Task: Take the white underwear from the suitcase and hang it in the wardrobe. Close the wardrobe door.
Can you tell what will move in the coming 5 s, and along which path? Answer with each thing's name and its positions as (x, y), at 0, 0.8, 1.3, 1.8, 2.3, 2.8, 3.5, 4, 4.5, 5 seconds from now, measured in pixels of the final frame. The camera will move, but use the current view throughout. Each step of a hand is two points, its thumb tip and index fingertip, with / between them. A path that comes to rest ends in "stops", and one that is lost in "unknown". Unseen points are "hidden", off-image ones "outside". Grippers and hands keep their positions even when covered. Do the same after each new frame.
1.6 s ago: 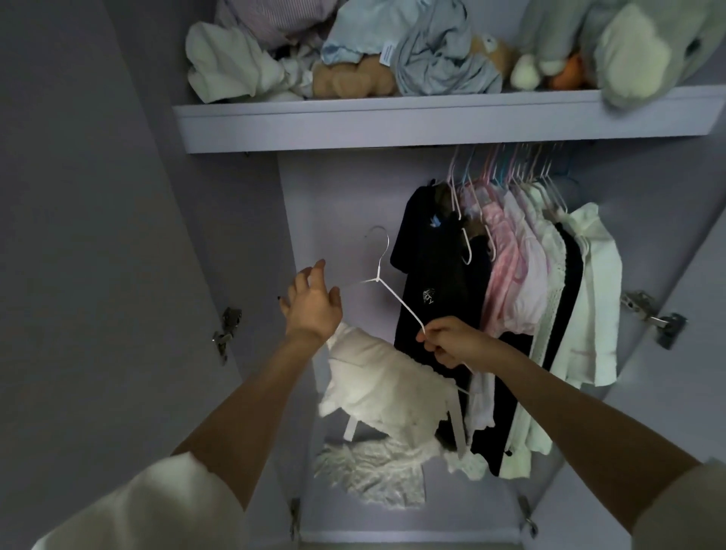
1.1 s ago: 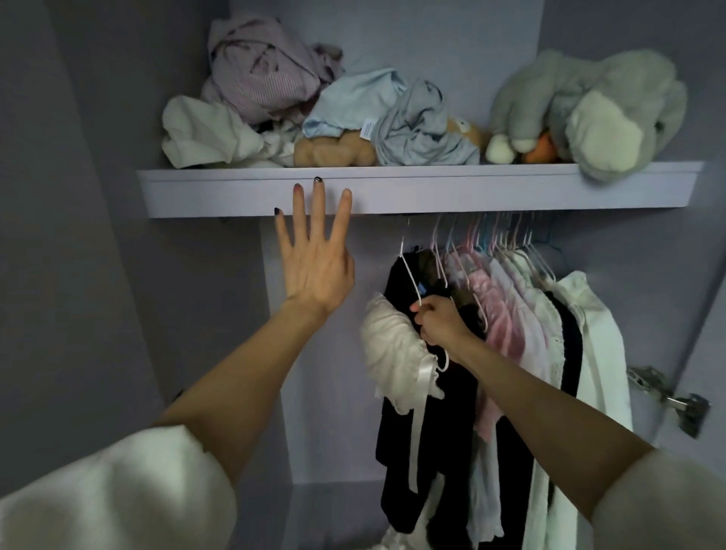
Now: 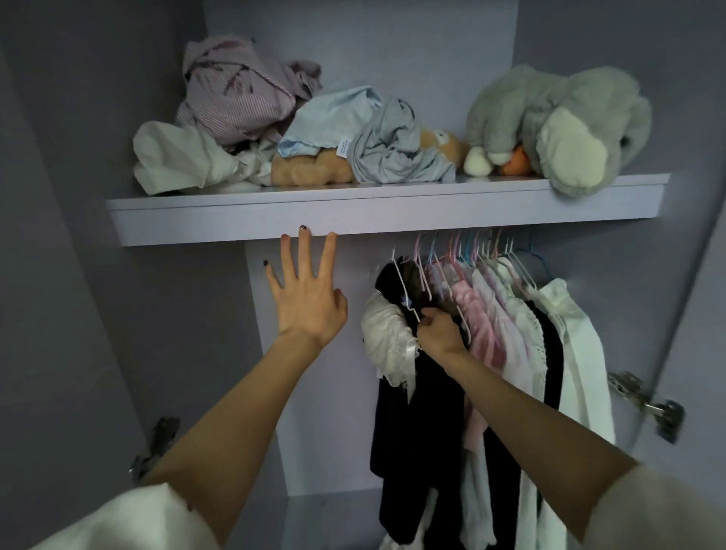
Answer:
plain white wardrobe door: (694, 374) (694, 374) outside outside (582, 224) (563, 218) (567, 278) stops
white wardrobe door with black edge handle: (48, 340) (48, 340) (48, 340) (48, 340) (48, 340) (48, 340) (48, 340) outside outside (191, 338)
left hand: (338, 286)/(328, 228) outside outside unknown
right hand: (426, 323)/(421, 312) outside unknown

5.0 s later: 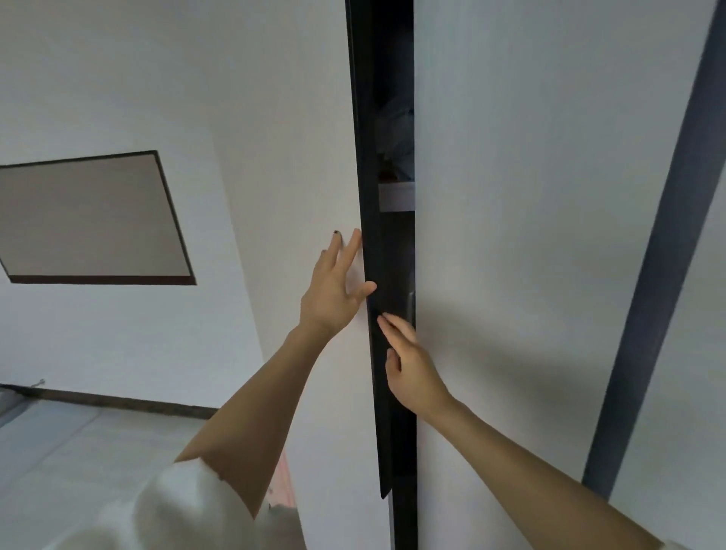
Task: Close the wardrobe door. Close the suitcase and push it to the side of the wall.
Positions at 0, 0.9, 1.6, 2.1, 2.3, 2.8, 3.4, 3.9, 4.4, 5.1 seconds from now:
white wardrobe door with black edge handle: (301, 249) (315, 215) (318, 229) outside stops
left hand: (378, 275)/(355, 227) (384, 246)/(392, 212) (389, 247)/(394, 211) (291, 425)/(280, 396) (211, 548)/(196, 522) outside outside outside outside outside
right hand: (387, 349)/(379, 312) (422, 303)/(415, 273) (431, 296)/(419, 255) (347, 440)/(339, 420) (287, 536)/(281, 521) outside outside (236, 543)/(241, 524) outside/(181, 522) outside

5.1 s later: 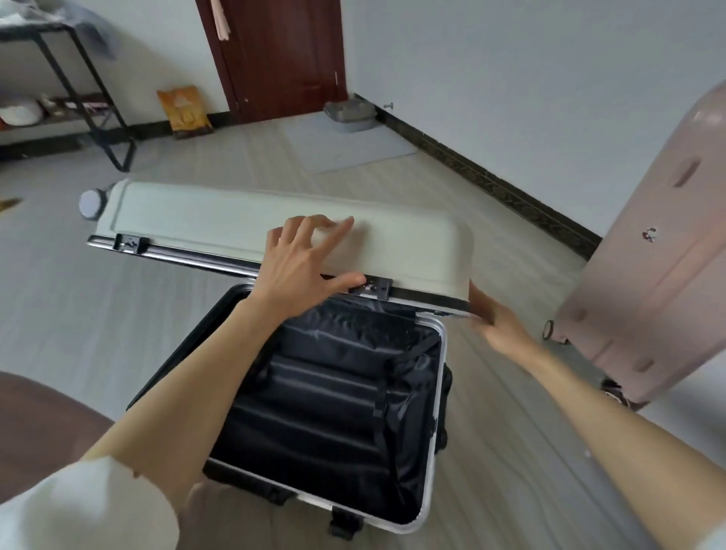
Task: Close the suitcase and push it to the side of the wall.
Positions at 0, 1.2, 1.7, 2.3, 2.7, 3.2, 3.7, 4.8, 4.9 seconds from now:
white ribbed suitcase: (301, 335) (306, 358) (336, 341) (367, 339) (365, 343) (366, 347) (346, 347) (332, 350) (345, 344)
left hand: (370, 270)/(350, 220) (339, 435)/(328, 365) (407, 375)/(388, 327) (418, 390)/(398, 344) (419, 387)/(398, 346) (411, 393)/(403, 352) (284, 443)/(278, 378) (292, 390)/(289, 363) (332, 368)/(329, 340)
right hand: (461, 313)/(459, 276) (399, 425)/(389, 381) (453, 371)/(444, 334) (450, 419)/(460, 367) (455, 421)/(460, 367) (453, 413)/(463, 371) (338, 393)/(333, 357) (378, 367)/(376, 340) (425, 349)/(428, 323)

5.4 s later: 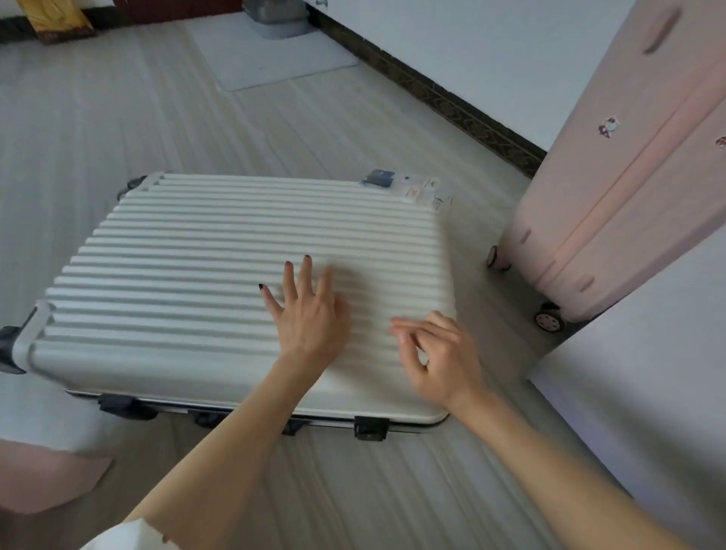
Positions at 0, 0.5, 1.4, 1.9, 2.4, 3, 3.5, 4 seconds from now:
white ribbed suitcase: (252, 297) (275, 300) (244, 284) hidden hidden outside outside outside
left hand: (335, 290)/(327, 259) (433, 318)/(419, 277) (435, 303)/(351, 233) unknown
right hand: (402, 323)/(393, 330) (442, 340)/(437, 347) (483, 343)/(496, 336) unknown

